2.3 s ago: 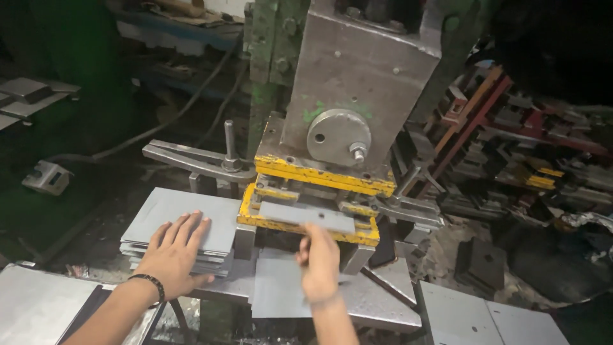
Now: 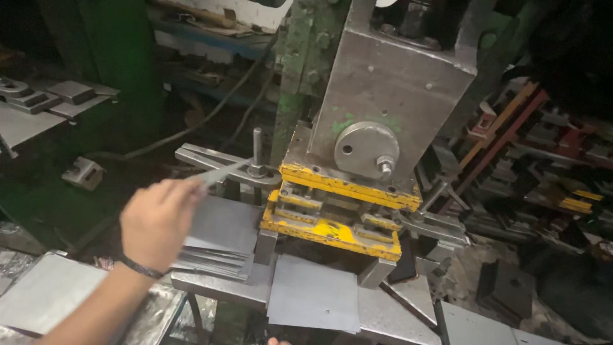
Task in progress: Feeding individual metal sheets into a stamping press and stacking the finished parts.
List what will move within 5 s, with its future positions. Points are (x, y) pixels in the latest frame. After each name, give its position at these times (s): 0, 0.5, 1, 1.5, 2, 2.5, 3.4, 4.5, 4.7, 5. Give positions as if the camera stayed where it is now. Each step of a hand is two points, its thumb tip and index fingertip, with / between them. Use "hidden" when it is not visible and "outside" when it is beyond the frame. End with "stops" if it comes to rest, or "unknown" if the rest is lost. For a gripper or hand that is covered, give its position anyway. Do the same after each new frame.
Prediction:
grey metal sheet: (218, 173) (197, 225) (235, 238) (289, 274) (328, 228) (328, 217) (330, 221) (328, 276) (311, 293) (309, 297)
left hand: (208, 208)/(202, 190) (190, 255)/(209, 234) (251, 238)/(261, 212) (278, 266)/(268, 259) (233, 285)/(216, 222) (232, 289)/(215, 223) (228, 287)/(216, 221) (223, 276)/(216, 221) (219, 262)/(220, 218) (201, 245)/(222, 216)

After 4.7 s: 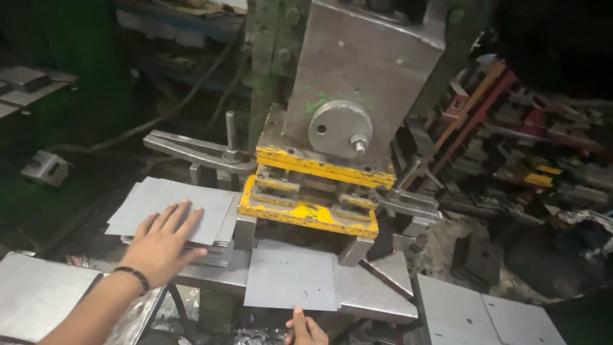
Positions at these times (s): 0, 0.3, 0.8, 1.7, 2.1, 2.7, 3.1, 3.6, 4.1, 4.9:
grey metal sheet: (170, 210) (169, 208) (247, 256) (302, 205) (306, 203) (306, 205) (305, 201) (303, 261) (286, 281) (286, 281)
grey metal sheet: hidden hidden (170, 214) (170, 214) (170, 214) (170, 214) (170, 214) (170, 214) (187, 203) (308, 227)
left hand: (201, 253)/(199, 209) (180, 237)/(201, 206) (215, 275)/(229, 229) (202, 287)/(193, 217) (200, 288)/(192, 217) (199, 286)/(193, 217) (200, 286)/(193, 217) (199, 284)/(194, 217) (171, 227)/(184, 207) (213, 291)/(207, 208)
right hand: (297, 309)/(290, 325) (263, 305)/(255, 312) (272, 282)/(266, 276) (312, 208)/(307, 212) (316, 204)/(310, 208) (315, 206)/(309, 210) (314, 198)/(312, 201) (308, 292)/(302, 292) (287, 306)/(279, 321) (342, 249)/(333, 253)

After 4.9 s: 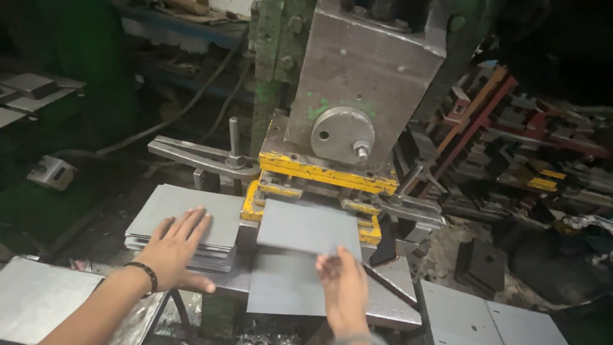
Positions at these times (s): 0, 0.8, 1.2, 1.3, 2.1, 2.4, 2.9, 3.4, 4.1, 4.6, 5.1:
grey metal sheet: (308, 228) (307, 206) (306, 205) (307, 206) (309, 207) (304, 268) (289, 285) stops
grey metal sheet: (186, 215) (186, 215) (186, 215) (186, 215) (186, 215) (186, 215) (194, 203) (271, 255) (310, 222) (307, 207) (309, 206)
left hand: (215, 294)/(208, 211) (215, 294)/(201, 216) (216, 293)/(201, 216) (217, 292)/(202, 216) (216, 290)/(203, 218) (210, 279)/(204, 216) (183, 232)/(199, 214) (235, 296)/(246, 244) (207, 286)/(208, 218) stops
right hand: (342, 250)/(334, 254) (314, 206)/(312, 211) (315, 205)/(309, 210) (315, 206)/(309, 210) (316, 211)/(315, 216) (304, 300)/(300, 306) (283, 299)/(274, 313) (300, 275)/(289, 283) (343, 235)/(336, 241) (308, 207)/(300, 207) (315, 209)/(307, 209)

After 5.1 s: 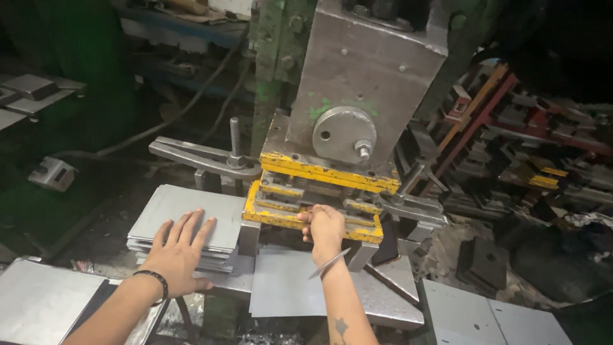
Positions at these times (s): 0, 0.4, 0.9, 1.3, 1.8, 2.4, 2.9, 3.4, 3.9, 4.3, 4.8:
grey metal sheet: (310, 206) (309, 207) (309, 205) (311, 212) (287, 287) stops
grey metal sheet: (187, 216) (187, 216) (187, 216) (187, 216) (181, 225) (242, 283) (311, 213) (308, 205) stops
left hand: (208, 289)/(209, 218) (208, 289)/(209, 218) (208, 290)/(208, 219) (208, 291)/(206, 220) (193, 261)/(202, 229) (243, 225)/(233, 226) (222, 261)/(206, 215) (221, 270)/(204, 216) (221, 271)/(204, 216) stops
right hand: (317, 208)/(309, 208) (316, 207)/(308, 207) (315, 207)/(312, 206) (316, 220)/(313, 225) (301, 315)/(294, 332) (269, 288)/(266, 273) (330, 223)/(325, 223) (309, 207)/(300, 211) (316, 206)/(305, 211) (314, 211)/(305, 210) (313, 204)/(315, 209)

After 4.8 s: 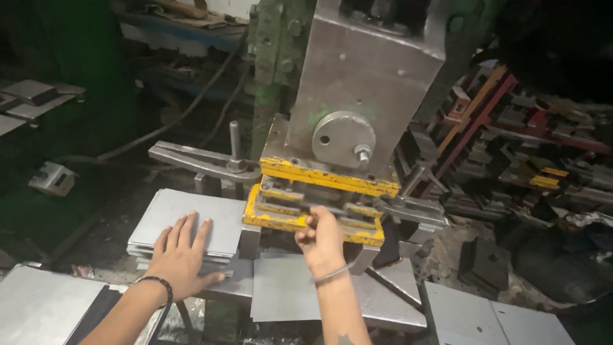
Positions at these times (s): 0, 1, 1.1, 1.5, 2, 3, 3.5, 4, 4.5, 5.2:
grey metal sheet: (310, 209) (291, 287) (291, 287) (291, 287) (291, 287) (291, 287) (291, 287) (291, 287) (291, 287) hidden
grey metal sheet: (187, 220) (188, 201) (198, 242) (269, 270) (316, 224) (314, 209) (315, 209) (313, 210) (312, 210) (303, 284)
left hand: (222, 276)/(206, 219) (196, 212)/(185, 206) (213, 206)/(193, 205) (237, 226)/(228, 221) (230, 255)/(209, 214) (231, 259)/(208, 215) (232, 261)/(209, 215) (231, 264)/(208, 215) (230, 267)/(206, 217) (193, 249)/(199, 225)
right hand: (315, 205)/(317, 210) (292, 315)/(287, 326) (274, 318)/(269, 318) (287, 295)/(292, 275) (332, 230)/(330, 231) (318, 211)/(315, 209) (322, 209)/(316, 209) (318, 206)/(315, 208) (320, 213)/(320, 218) (305, 318)/(296, 338)

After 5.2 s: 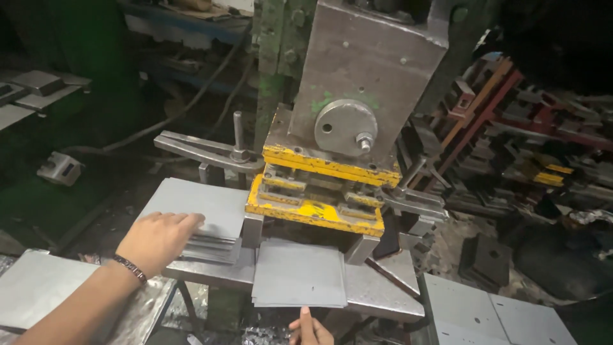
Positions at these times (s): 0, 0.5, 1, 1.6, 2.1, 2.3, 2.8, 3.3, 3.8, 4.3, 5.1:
grey metal sheet: (193, 208) (189, 211) (187, 127) (188, 192) (243, 272) (286, 254) (312, 205) (312, 199) (313, 200) (313, 198) (319, 284)
left hand: (193, 240)/(199, 217) (194, 255)/(192, 215) (149, 161)/(151, 150) (160, 198)/(164, 192) (228, 229)/(227, 233) (216, 216)/(208, 203) (220, 260)/(200, 208) (218, 262)/(200, 208) (216, 261)/(200, 206) (212, 261)/(200, 207) (193, 230)/(199, 216)
right hand: (305, 310)/(295, 330) (302, 315)/(292, 329) (301, 315)/(291, 329) (300, 311)/(290, 324) (275, 286)/(267, 279) (307, 272)/(301, 270) (314, 212)/(309, 212) (316, 198)/(312, 202) (318, 198)/(311, 204) (319, 204)/(317, 206) (296, 310)/(286, 328)

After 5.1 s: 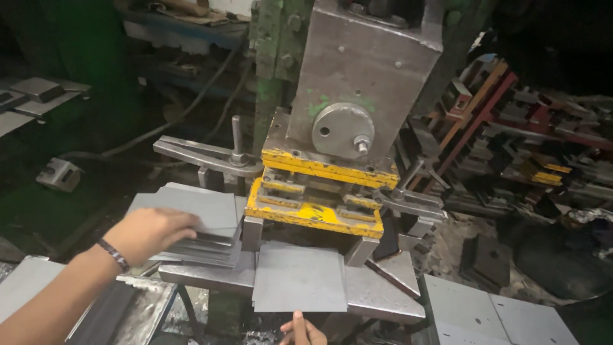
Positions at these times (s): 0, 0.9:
grey metal sheet: (192, 211) (269, 277)
left hand: (192, 234)/(198, 220) (234, 218)/(232, 210)
right hand: (296, 313)/(287, 331) (283, 291)/(277, 285)

